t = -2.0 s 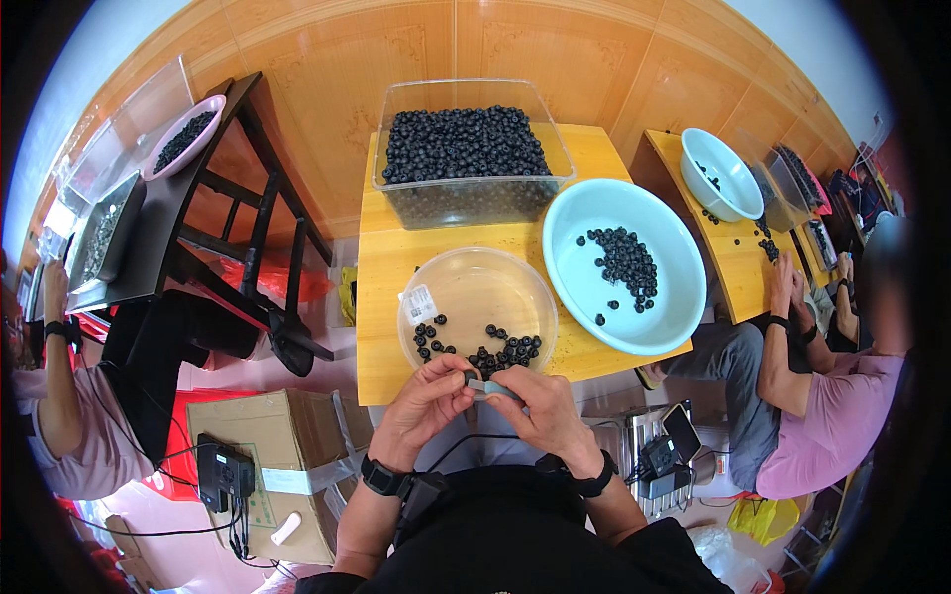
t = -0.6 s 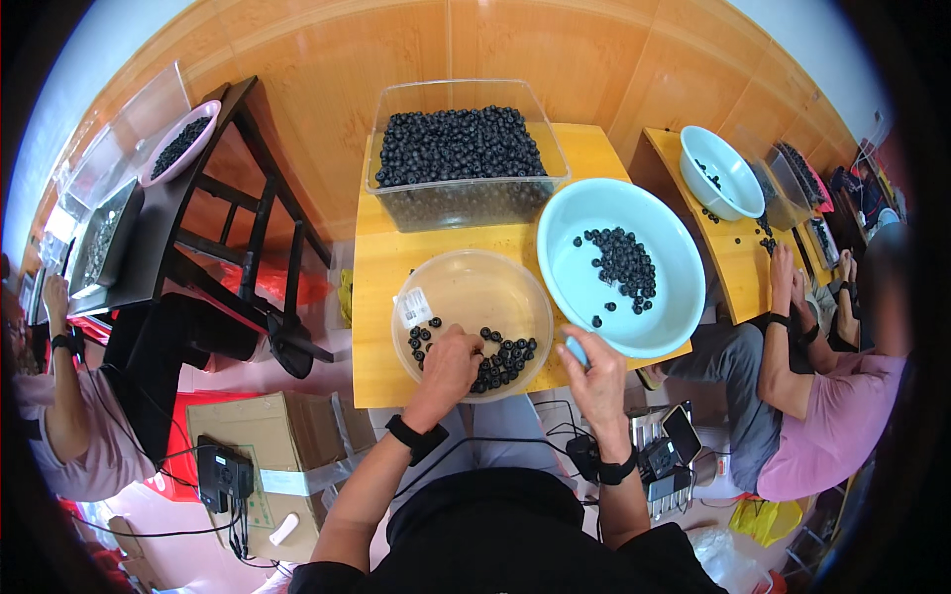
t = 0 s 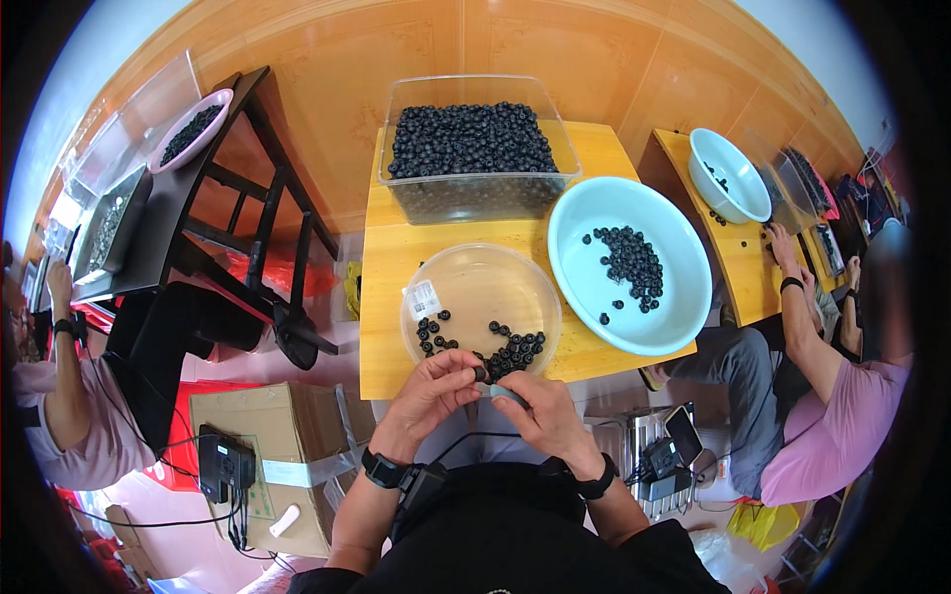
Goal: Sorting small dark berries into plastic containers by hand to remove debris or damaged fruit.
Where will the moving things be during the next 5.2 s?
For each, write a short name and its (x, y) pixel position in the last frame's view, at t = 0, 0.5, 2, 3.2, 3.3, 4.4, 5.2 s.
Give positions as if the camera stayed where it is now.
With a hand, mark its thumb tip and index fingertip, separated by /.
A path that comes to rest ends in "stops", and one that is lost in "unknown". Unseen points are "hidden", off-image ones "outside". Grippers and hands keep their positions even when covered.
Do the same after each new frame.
light blue utility knife: (504, 394) (501, 391) (506, 394) (586, 349) (580, 353) (500, 385) (499, 390)
left hand: (467, 373)/(474, 360) (470, 378)/(474, 366) (469, 379)/(473, 368) (468, 354)/(472, 342) (470, 354)/(476, 344) (467, 372)/(477, 361) (466, 377)/(468, 370)
right hand: (497, 401)/(502, 391) (496, 400)/(502, 390) (497, 402)/(503, 393) (577, 342)/(582, 321) (566, 352)/(569, 333) (493, 392)/(496, 385) (491, 396)/(496, 384)

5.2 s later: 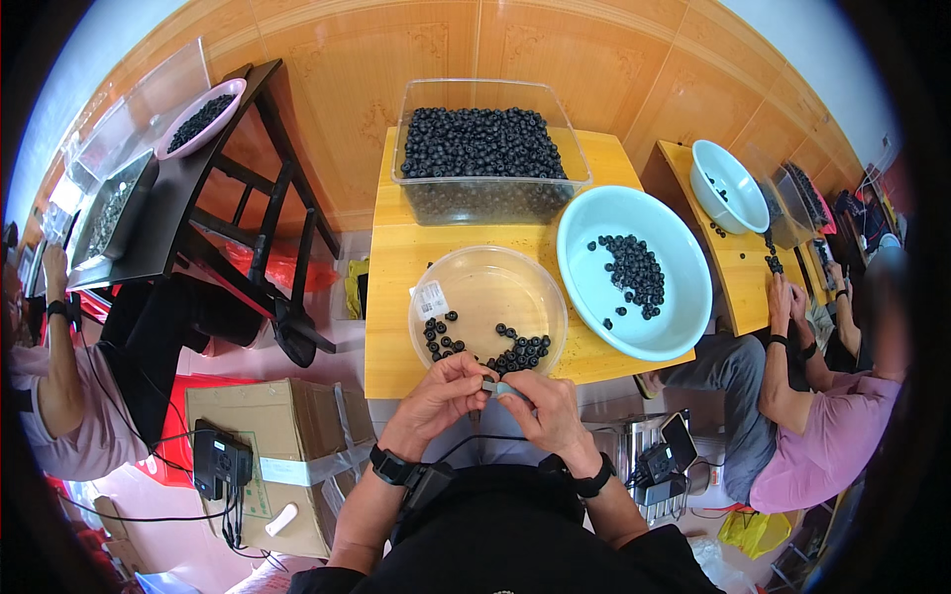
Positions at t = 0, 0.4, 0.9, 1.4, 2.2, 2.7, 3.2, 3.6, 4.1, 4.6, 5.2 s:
light blue utility knife: (507, 391) (535, 360) (513, 398) (589, 351) (540, 378) (510, 390) (512, 388) (514, 367) (509, 390) (512, 390) (545, 380)
small dark berry: (487, 380) (476, 399) (491, 395) hidden hidden hidden hidden hidden hidden hidden hidden
small dark berry: hidden hidden hidden hidden (487, 366) (492, 373) (493, 375) (481, 389) (482, 374) (486, 386) hidden
left hand: (474, 377)/(476, 371) (464, 402)/(467, 393) (478, 392)/(479, 380) (489, 341)/(496, 319) (480, 371)/(488, 357) (478, 373)/(487, 362) (480, 374)/(486, 365) (472, 383)/(477, 375) (469, 373)/(474, 364) (475, 383)/(476, 371) (453, 300)/(467, 295)
right hand: (499, 397)/(504, 385) (527, 364)/(531, 358) (488, 407)/(490, 388) (576, 349)/(582, 324) (522, 382)/(527, 370) (500, 395)/(505, 387) (502, 394)/(508, 388) (509, 374)/(514, 366) (501, 395)/(505, 389) (500, 392)/(507, 372) (511, 391)/(515, 363)

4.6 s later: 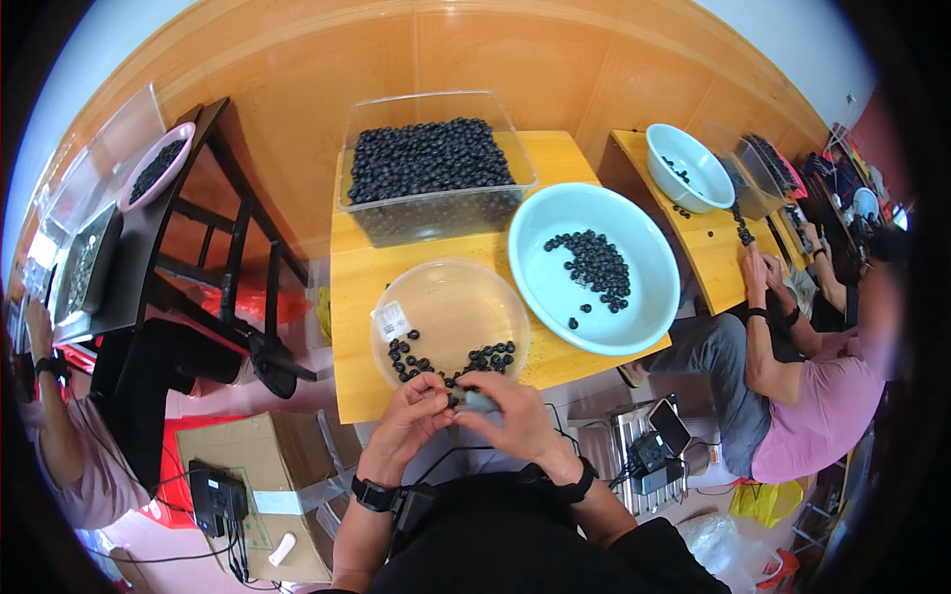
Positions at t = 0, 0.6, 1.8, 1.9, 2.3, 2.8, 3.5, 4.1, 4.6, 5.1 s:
light blue utility knife: (478, 401) (511, 388) (490, 375) (525, 324) (526, 294) (523, 326) (540, 367) (483, 371) (472, 375) (472, 376)
left hand: (443, 398)/(442, 386) (408, 320)/(423, 312) (409, 333)/(404, 322) (441, 371)/(438, 358) (524, 447)/(520, 410) (528, 445)/(529, 415) (416, 338)/(412, 327) (437, 362)/(444, 346) (443, 366)/(451, 355) (442, 366)/(447, 359)
right hand: (467, 404)/(471, 384) (477, 403)/(478, 374) (450, 379)/(437, 369) (488, 320)/(469, 323) (498, 274)/(486, 278) (496, 319)/(495, 313) (508, 368)/(501, 366) (482, 374)/(478, 369) (471, 379)/(473, 376) (468, 381)/(473, 374)

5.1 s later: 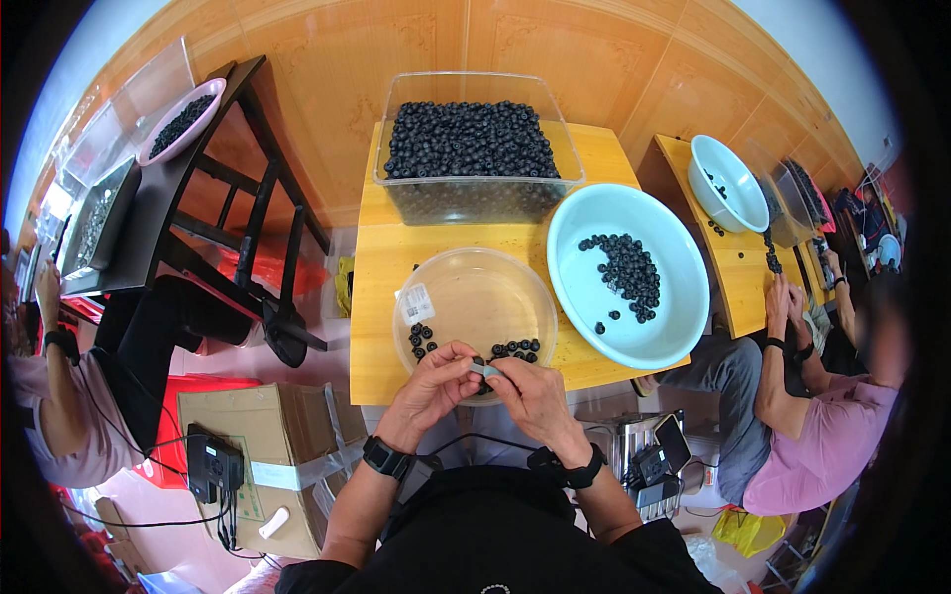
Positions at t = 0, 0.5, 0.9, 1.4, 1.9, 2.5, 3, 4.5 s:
light blue utility knife: (493, 373) (487, 374) (506, 358) (503, 388) (607, 338) (546, 367) (516, 373) (507, 382)
small dark berry: (478, 361) (469, 365) (462, 376) (486, 383) hidden hidden hidden hidden
small dark berry: hidden hidden hidden hidden hidden (448, 349) (475, 358) (476, 380)
left hand: (464, 358)/(470, 352) (456, 361)/(459, 359) (449, 376)/(452, 369) (471, 379)/(475, 365) (447, 356)/(449, 345) (446, 354)/(449, 344) (467, 363)/(470, 349) (463, 382)/(465, 371)
right hand: (489, 378)/(494, 371) (481, 381)/(488, 372) (503, 365)/(509, 359) (480, 396)/(487, 374) (587, 336)/(597, 313) (533, 367)/(537, 353) (507, 379)/(512, 372) (505, 389)/(508, 381)

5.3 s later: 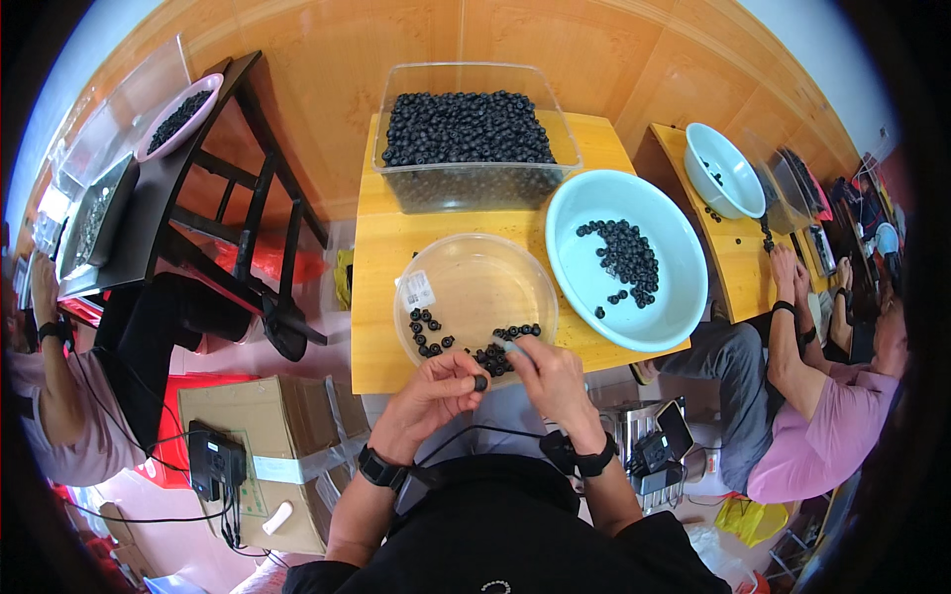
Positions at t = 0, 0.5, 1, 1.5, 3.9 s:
light blue utility knife: (514, 349) (516, 377) (565, 348) (543, 362) (509, 380)
small dark berry: hidden hidden hidden (465, 349) (476, 400)
left hand: (466, 381)/(470, 368) (474, 374)/(472, 356) (452, 350)/(452, 341) (460, 356)/(467, 343) (467, 395)/(470, 378)
right hand: (510, 358)/(515, 350) (502, 385)/(506, 363) (549, 347)/(555, 326) (527, 362)/(534, 347) (479, 398)/(476, 389)

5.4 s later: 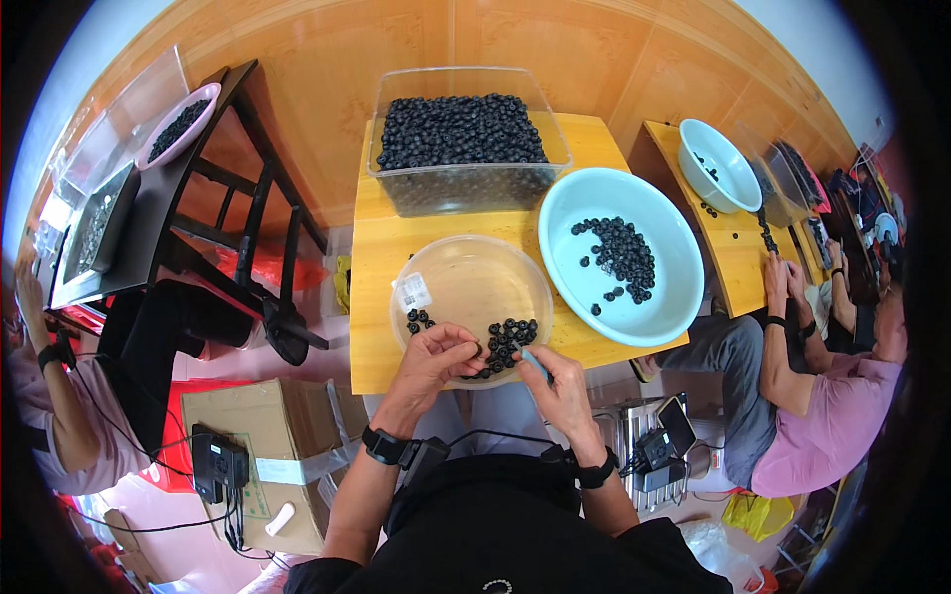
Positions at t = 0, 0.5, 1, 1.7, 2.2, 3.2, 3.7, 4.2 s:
light blue utility knife: (535, 364) (493, 374) (492, 375) (515, 348) (490, 383) (522, 368) (599, 314) (555, 352)
small dark berry: (478, 349) (479, 360) (475, 362) (471, 392) (473, 370) (473, 376) hidden hidden
left hand: (472, 345)/(474, 341) (464, 362)/(475, 347) (462, 364)/(465, 353) (457, 385)/(464, 374) (455, 369)/(460, 357) (461, 375)/(463, 362) (454, 355)/(457, 342) (478, 360)/(470, 350)
right hand: (520, 364)/(521, 358) (489, 381)/(492, 373) (487, 381)/(492, 374) (511, 358)/(516, 352) (488, 391)/(492, 380) (507, 374)/(509, 357) (580, 316)/(590, 290) (539, 352)/(545, 338)

